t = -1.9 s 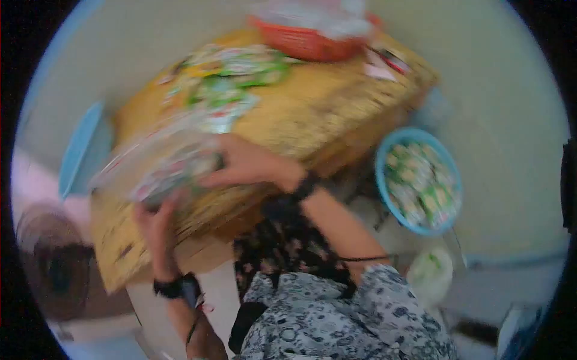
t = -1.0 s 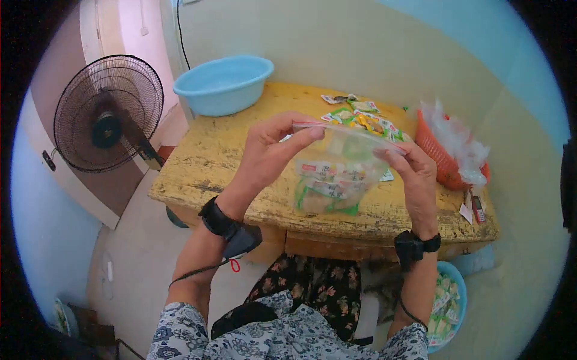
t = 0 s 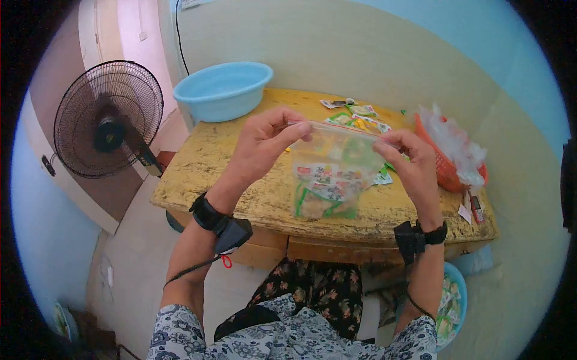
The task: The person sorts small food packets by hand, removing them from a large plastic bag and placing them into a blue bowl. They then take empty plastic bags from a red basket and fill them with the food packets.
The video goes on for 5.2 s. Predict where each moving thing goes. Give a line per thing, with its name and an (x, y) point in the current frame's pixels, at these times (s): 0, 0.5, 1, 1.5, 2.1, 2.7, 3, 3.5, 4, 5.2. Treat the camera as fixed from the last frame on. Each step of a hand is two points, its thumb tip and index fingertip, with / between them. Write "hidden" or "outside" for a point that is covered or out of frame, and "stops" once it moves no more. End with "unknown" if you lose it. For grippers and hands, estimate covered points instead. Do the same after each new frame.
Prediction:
clear zip bag of green food packets: (332, 173) (335, 189) (336, 177) (335, 178) (341, 178) (345, 176) (345, 178) (339, 172) (340, 177) (319, 191)
left hand: (305, 127)/(307, 129) (360, 146)/(357, 130) (302, 132)/(297, 134) (296, 129)/(301, 129) (329, 226)/(285, 166) (336, 214)/(323, 185) (331, 218)/(323, 188) (330, 210)/(316, 170) (331, 214)/(323, 182) (326, 220)/(324, 186)
right hand: (383, 145)/(382, 143) (376, 143)/(377, 140) (386, 154)/(385, 153) (386, 149)/(377, 141) (397, 158)/(386, 149) (405, 161)/(395, 152) (403, 164)/(389, 162) (388, 157)/(379, 153) (400, 159)/(387, 157) (335, 190)/(337, 186)

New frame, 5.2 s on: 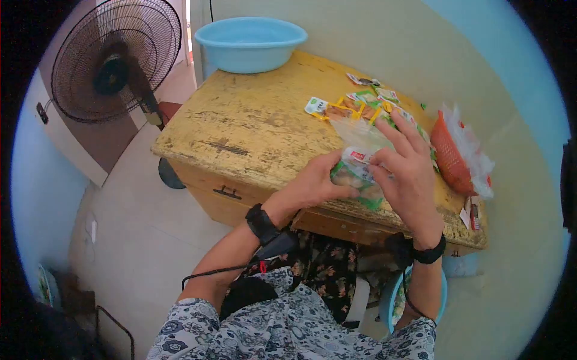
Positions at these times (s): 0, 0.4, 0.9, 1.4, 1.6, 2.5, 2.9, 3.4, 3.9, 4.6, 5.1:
clear zip bag of green food packets: (359, 164) (360, 165) (360, 169) (365, 166) (362, 167) (379, 160) (378, 162) (378, 158) (378, 152) stops
right hand: (378, 167)/(383, 163) (379, 168)/(384, 164) (382, 175)/(383, 168) (387, 168)/(391, 164) (383, 172)/(388, 165) (422, 149)/(422, 140) (422, 151)/(423, 146) (424, 144)/(421, 140) (428, 138)/(433, 115) (413, 131)/(411, 130) (411, 123)/(406, 120)

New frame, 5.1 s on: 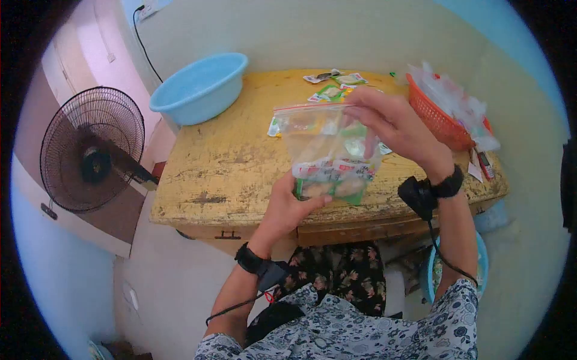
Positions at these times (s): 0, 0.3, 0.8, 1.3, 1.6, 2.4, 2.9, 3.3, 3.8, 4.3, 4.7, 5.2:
clear zip bag of green food packets: (331, 157) (335, 167) (336, 175) (334, 173) (331, 175) (421, 211) (457, 263) (474, 251) (469, 247) stops
left hand: (329, 199)/(319, 170) (331, 202)/(322, 173) (335, 198)/(302, 145) (328, 197)/(315, 166) (326, 194)/(314, 166) (316, 180)/(311, 161) (314, 177)/(307, 159) (307, 176)/(301, 160) (311, 179)/(302, 160) (325, 184)/(316, 165) (326, 188)/(320, 167) (389, 161)/(386, 142)
right hand: (351, 114)/(348, 112) (345, 139)/(346, 141) (345, 162)/(342, 159) (347, 131)/(345, 124) (335, 164)/(341, 159) (442, 206)/(432, 206) (464, 271)/(460, 267) (481, 258)/(477, 260) (468, 249)/(467, 256) (474, 256)/(475, 256) (473, 231)/(475, 226) (427, 189)/(429, 183)

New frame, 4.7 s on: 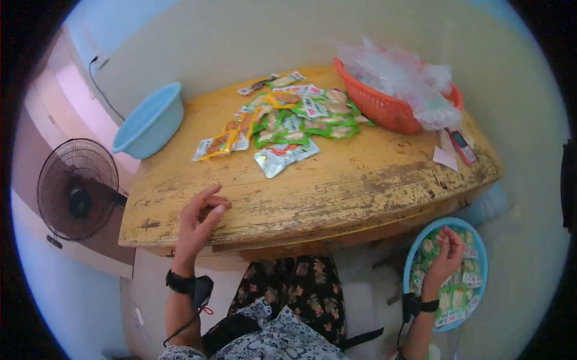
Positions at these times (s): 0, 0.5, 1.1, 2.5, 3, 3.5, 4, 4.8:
clear zip bag: hidden hidden hidden (195, 212) (243, 201) (222, 211) (212, 207) (203, 204)
left hand: (221, 208)/(218, 188) (258, 175)/(262, 151) (431, 146)/(437, 111) (167, 241)/(159, 223) (195, 204)/(193, 184) (225, 220)/(222, 215) (224, 219)/(222, 219) (211, 212)/(212, 213)
right hand: (447, 237)/(449, 230) (347, 197)/(346, 189) (344, 206)/(347, 191) (207, 220)/(190, 199) (211, 225)/(201, 206) (266, 208)/(271, 199) (243, 219)/(239, 212) (217, 151)/(208, 136)

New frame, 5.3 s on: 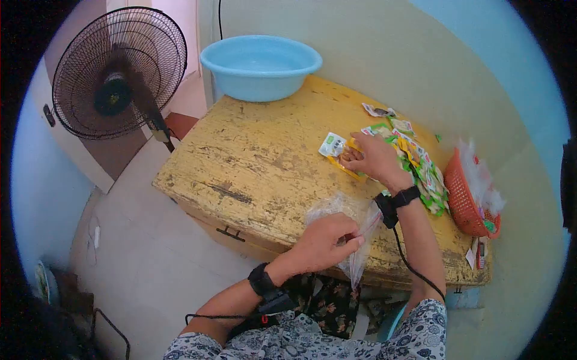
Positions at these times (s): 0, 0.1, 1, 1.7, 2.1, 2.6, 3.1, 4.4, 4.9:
clear zip bag: (347, 225) (347, 225) (358, 233) (363, 234) (355, 232) (355, 217) (358, 215) (324, 218) (325, 219)
yellow and white snack packet: (343, 154) (344, 156) (409, 246) (400, 240) (380, 239) (343, 222) (346, 219) (303, 217) (304, 216)
left hand: (360, 241)/(351, 238) (359, 241)/(351, 238) (368, 247)/(366, 244) (372, 255)/(369, 253) (365, 253)/(363, 248) (383, 261)/(385, 253) (374, 258)/(373, 252) (342, 245)/(340, 240) (343, 245)/(341, 240)
right hand: (348, 160)/(356, 138) (351, 163)/(360, 141) (406, 257)/(407, 250) (396, 250)/(394, 247) (398, 249)/(399, 245) (373, 250)/(379, 241) (368, 252)/(373, 241) (375, 177)/(368, 155) (382, 183)/(378, 169)

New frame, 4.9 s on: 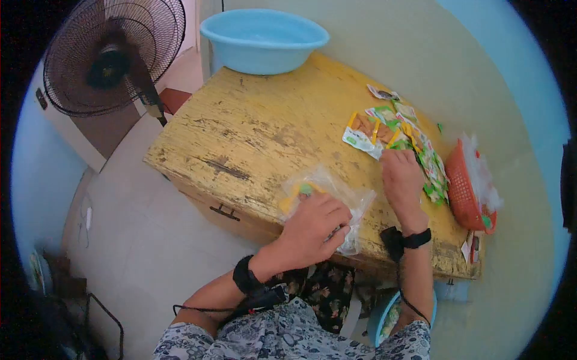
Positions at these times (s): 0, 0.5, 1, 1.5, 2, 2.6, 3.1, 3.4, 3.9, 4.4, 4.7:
clear zip bag: (328, 200) (329, 203) (332, 205) (338, 214) (343, 217) (356, 220) (368, 219) (369, 229) (358, 227) (358, 220) (358, 221)
yellow and white snack packet: (305, 196) (306, 198) (309, 199) (319, 206) (330, 210) (344, 220) (370, 208) (371, 211) (372, 216) (366, 204) (366, 206)
yellow and white snack packet: (361, 131) (355, 126) (407, 177) (385, 243) (393, 241) (382, 254) (353, 219) (353, 231) (346, 242) (345, 234) (345, 234)
left hand: (346, 229)/(344, 223) (347, 232)/(345, 225) (347, 234)/(346, 226) (352, 235)/(352, 230) (356, 238)/(356, 234) (379, 252)/(381, 248) (394, 266)/(399, 255) (347, 225)/(346, 205) (325, 256)/(356, 229) (338, 252)/(361, 212) (341, 205)/(341, 165)
right hand: (386, 166)/(383, 151) (369, 147)/(359, 131) (430, 181)/(430, 173) (407, 260)/(405, 255) (415, 258)/(414, 252) (399, 261)/(406, 257) (383, 235)/(391, 217) (379, 238)/(380, 227) (378, 229)/(377, 215) (394, 214)/(393, 199) (400, 228)/(399, 213)

